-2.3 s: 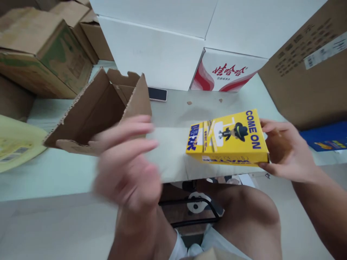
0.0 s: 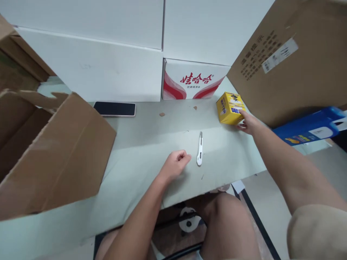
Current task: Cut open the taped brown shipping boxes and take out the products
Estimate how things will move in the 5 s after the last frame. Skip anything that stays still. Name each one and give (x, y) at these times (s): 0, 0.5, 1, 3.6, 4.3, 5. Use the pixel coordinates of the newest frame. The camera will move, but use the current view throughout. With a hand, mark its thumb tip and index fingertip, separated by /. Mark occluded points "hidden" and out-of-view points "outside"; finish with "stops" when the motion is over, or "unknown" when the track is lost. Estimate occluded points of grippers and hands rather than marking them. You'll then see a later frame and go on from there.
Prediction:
yellow COME ON product box: (231, 108) (223, 93) (218, 89) hidden hidden hidden
brown shipping box: (23, 56) (23, 56) (23, 56) (23, 56) (23, 56) (15, 118)
left hand: (192, 155)/(183, 163) (186, 156)/(173, 164) (184, 159)/(172, 165) (163, 145)/(153, 154) (134, 151)/(122, 165) (63, 159)/(67, 180)
right hand: (237, 109)/(238, 114) (230, 94)/(222, 100) (202, 111)/(203, 111) (204, 114)/(204, 114) (25, 109)/(15, 83) (54, 138)/(33, 119)

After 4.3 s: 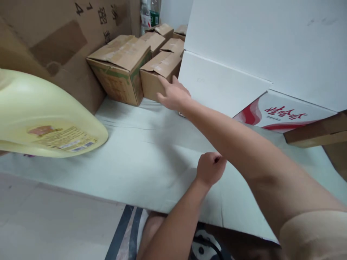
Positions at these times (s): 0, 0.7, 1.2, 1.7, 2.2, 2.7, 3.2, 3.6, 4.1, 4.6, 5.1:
brown shipping box: (157, 74) (159, 102) (256, 171) (260, 169) (270, 182) (276, 188) (271, 187) (269, 186) (267, 186) (266, 186) (246, 180)
white utility knife: (260, 186) (260, 186) (261, 176) (262, 167) outside outside outside outside outside outside (275, 181)
left hand: (222, 157)/(212, 165) (189, 144)/(187, 160) (230, 161)/(229, 143) (235, 158)/(231, 145) (250, 170)/(242, 157) (260, 181)/(243, 160) (250, 177)/(240, 160) (253, 177)/(241, 160) (251, 178)/(243, 162) (261, 180)/(245, 163) (267, 190)/(236, 171)
right hand: (158, 96)/(159, 78) (178, 124)/(171, 106) (290, 188)/(282, 169) (263, 185)/(259, 173) outside outside (341, 204)/(336, 211) (346, 204)/(343, 211) outside outside (276, 186)/(275, 174)

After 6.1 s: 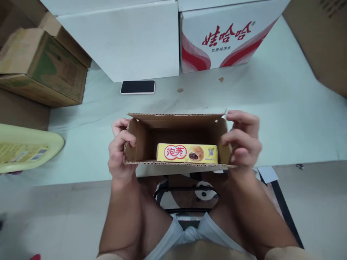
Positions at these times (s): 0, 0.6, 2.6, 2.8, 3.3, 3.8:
brown shipping box: (178, 139) (183, 162) (41, 134) stops
yellow cream puff snack box: (187, 154) (187, 154) (219, 109) (198, 112) (185, 20) (205, 75)
left hand: (120, 153)/(136, 150) (135, 183)/(132, 167) (79, 165)/(97, 148) (173, 137)/(173, 131) (173, 61)/(170, 54) (189, 109)/(186, 97)
right hand: (236, 147)/(217, 145) (218, 162)/(221, 163) (234, 116)/(237, 118) (211, 118)/(214, 118) (194, 38)/(201, 40) (218, 85)/(226, 76)

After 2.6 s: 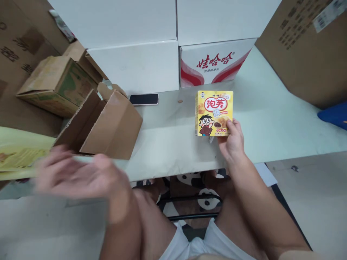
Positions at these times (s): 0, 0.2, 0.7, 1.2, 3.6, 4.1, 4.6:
brown shipping box: (104, 124) (104, 124) (104, 124) (104, 124) (115, 149) (276, 95) (265, 74)
yellow cream puff snack box: (214, 113) (198, 117) (185, 53) (201, 89) hidden (225, 73) (225, 73)
left hand: (113, 153)/(121, 143) (179, 136)/(177, 133) (176, 79)/(174, 74) (190, 114)/(187, 106) (167, 134)/(157, 144) (180, 149)/(168, 155) (187, 141)/(177, 146)
right hand: (226, 118)/(229, 120) (208, 121)/(211, 122) (191, 63)/(197, 64) (211, 95)/(217, 89) (147, 82)/(149, 85) (293, 122)/(290, 117) (298, 81)/(288, 80)

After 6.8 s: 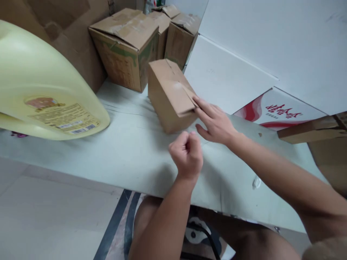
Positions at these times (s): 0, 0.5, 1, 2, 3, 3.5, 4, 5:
brown shipping box: (172, 95) (235, 152) (240, 154) (255, 176) (254, 175) (252, 175) (250, 174) (257, 174)
white utility knife: (256, 182) (256, 182) (267, 167) outside outside outside outside (283, 167)
left hand: (192, 132)/(187, 153) (215, 129)/(214, 126) (245, 147)/(231, 132) (264, 166)/(247, 149) (264, 166)/(251, 149) (265, 166)/(250, 148) (266, 165)/(252, 147) (270, 157)/(252, 157)
right hand: (195, 126)/(187, 111) (273, 184)/(259, 165) (259, 176)/(257, 168) outside/(343, 202) (337, 204)/(308, 198) (324, 200)/(316, 198) outside/(342, 215) (330, 217)/(319, 203)

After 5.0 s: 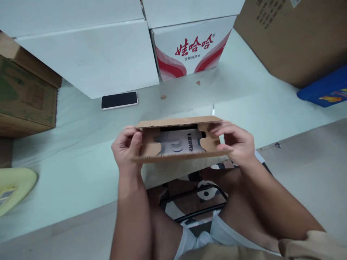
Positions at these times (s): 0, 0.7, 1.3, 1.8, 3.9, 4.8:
brown shipping box: (178, 139) (175, 149) (189, 139) (191, 141) (65, 137) (65, 137)
white and teal lint remover box: (180, 142) (180, 142) (180, 142) (170, 149) (186, 137) (161, 72)
left hand: (140, 132)/(140, 137) (139, 156)/(143, 150) (131, 154)/(136, 149) (130, 155)/(130, 162) unknown
right hand: (215, 151)/(214, 139) (217, 155)/(195, 143) (226, 141)/(231, 149) (191, 152)/(192, 138) (207, 119)/(211, 99) (164, 95)/(172, 70)

